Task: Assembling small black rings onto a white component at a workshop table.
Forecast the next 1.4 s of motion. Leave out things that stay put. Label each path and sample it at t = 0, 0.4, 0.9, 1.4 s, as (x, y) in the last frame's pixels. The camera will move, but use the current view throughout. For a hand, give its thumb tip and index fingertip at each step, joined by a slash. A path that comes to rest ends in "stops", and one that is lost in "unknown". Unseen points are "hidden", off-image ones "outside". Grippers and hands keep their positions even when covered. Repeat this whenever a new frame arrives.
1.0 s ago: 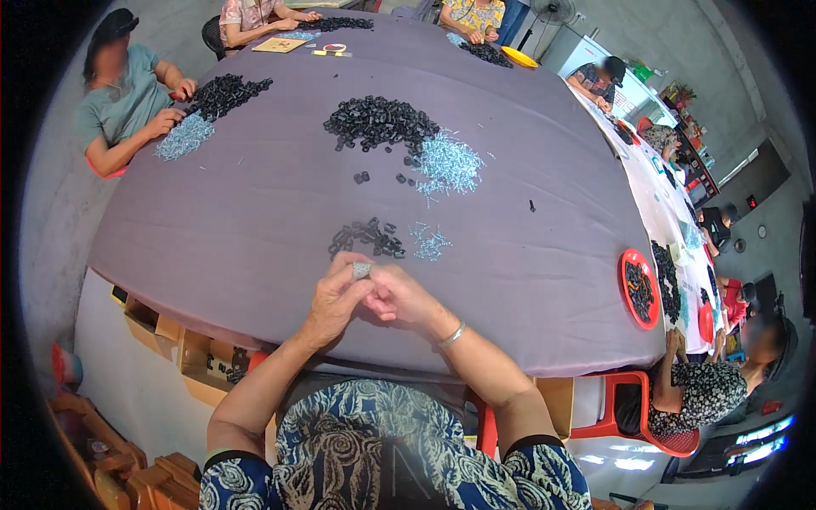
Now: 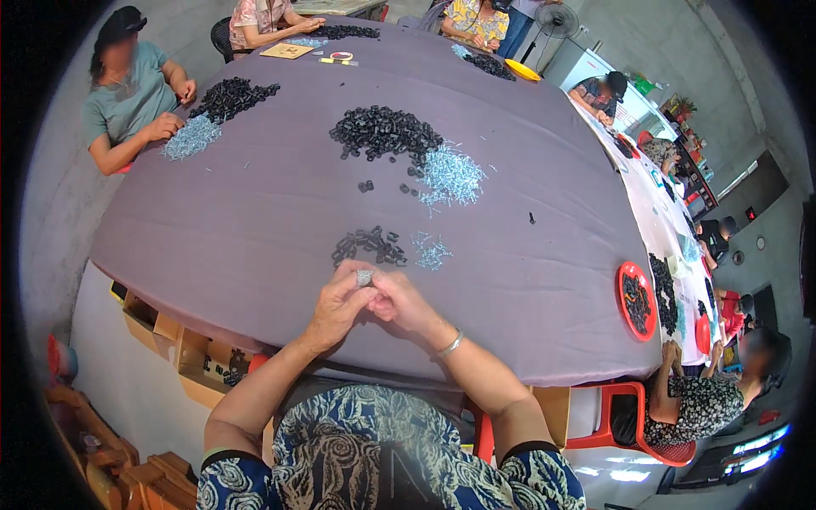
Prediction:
left hand: (373, 290)/(380, 282) (364, 281)/(370, 274) (360, 282)/(363, 288) (359, 282)/(363, 288)
right hand: (380, 268)/(374, 302) (370, 268)/(373, 286) (374, 277)/(374, 275) (375, 280)/(380, 282)

